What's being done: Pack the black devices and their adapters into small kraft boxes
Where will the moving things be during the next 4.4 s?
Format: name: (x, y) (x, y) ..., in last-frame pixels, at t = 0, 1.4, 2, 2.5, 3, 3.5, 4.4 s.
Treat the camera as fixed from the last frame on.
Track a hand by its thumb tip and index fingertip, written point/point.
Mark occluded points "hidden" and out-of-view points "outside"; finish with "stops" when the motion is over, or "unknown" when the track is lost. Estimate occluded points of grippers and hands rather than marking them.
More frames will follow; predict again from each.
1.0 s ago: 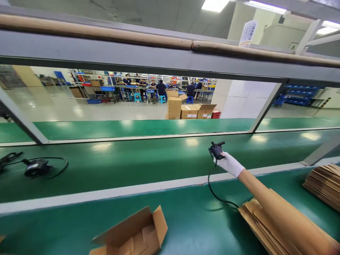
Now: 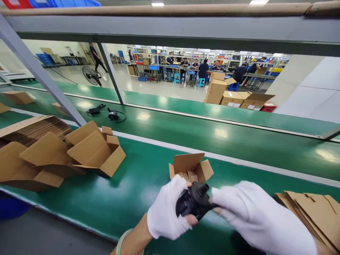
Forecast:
black pump device: (193, 202) (177, 178) (176, 182) (187, 182) (187, 182) (187, 182) (187, 186)
black power adapter with cord: hidden (230, 217) (230, 217) (235, 221) (270, 231) (245, 212) (211, 186)
small kraft box: (190, 172) (186, 176) (190, 180) (184, 180) stops
left hand: (196, 219)/(190, 190) (180, 184)/(173, 166) (184, 194)/(172, 169) (194, 209)/(193, 183) (236, 222)/(244, 202) (224, 228)/(222, 207) (173, 209)/(185, 205)
right hand: (215, 204)/(208, 207) (188, 182)/(187, 180) (184, 188)/(182, 187) (238, 232)/(240, 223) (262, 244)/(246, 236) unknown

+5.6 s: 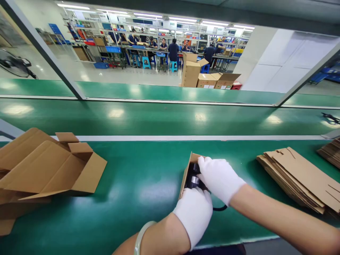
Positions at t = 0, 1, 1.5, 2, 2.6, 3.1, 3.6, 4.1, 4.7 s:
black power adapter with cord: (197, 169) (192, 167) (196, 174) (194, 169) (198, 174) (184, 177) (185, 175) stops
small kraft box: (192, 177) (187, 170) (187, 170) (187, 170) (187, 170) (188, 181) (185, 173) (189, 175) (193, 173)
right hand: (205, 172)/(204, 170) (208, 190)/(199, 182) (200, 192)/(194, 183) (213, 204)/(197, 214) (223, 180)/(220, 174) (212, 181)/(203, 184) (178, 175)/(176, 175) (204, 200)/(201, 186) (187, 184)/(187, 190)

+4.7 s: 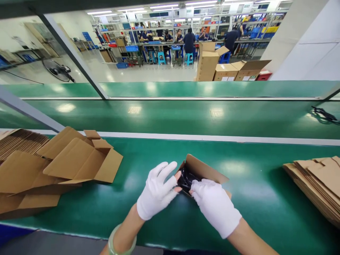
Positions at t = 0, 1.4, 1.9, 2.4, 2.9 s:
small kraft box: (199, 180) (213, 176) (204, 171) (208, 178) (206, 182)
left hand: (178, 187)/(180, 175) (206, 193)/(211, 181) (189, 169)/(190, 156) (190, 183)/(185, 180) (192, 199)/(194, 171)
right hand: (194, 189)/(195, 194) (206, 180)/(222, 167) (203, 178)/(217, 161) (210, 170)/(207, 159) (212, 196)/(203, 174)

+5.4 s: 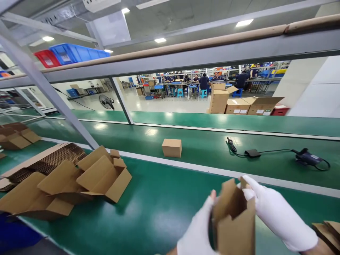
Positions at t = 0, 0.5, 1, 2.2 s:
small kraft box: (234, 221) (207, 240) (213, 253) hidden
right hand: (243, 188)/(235, 183) (228, 244)/(223, 223) (238, 231)/(223, 222) (224, 221)/(214, 231)

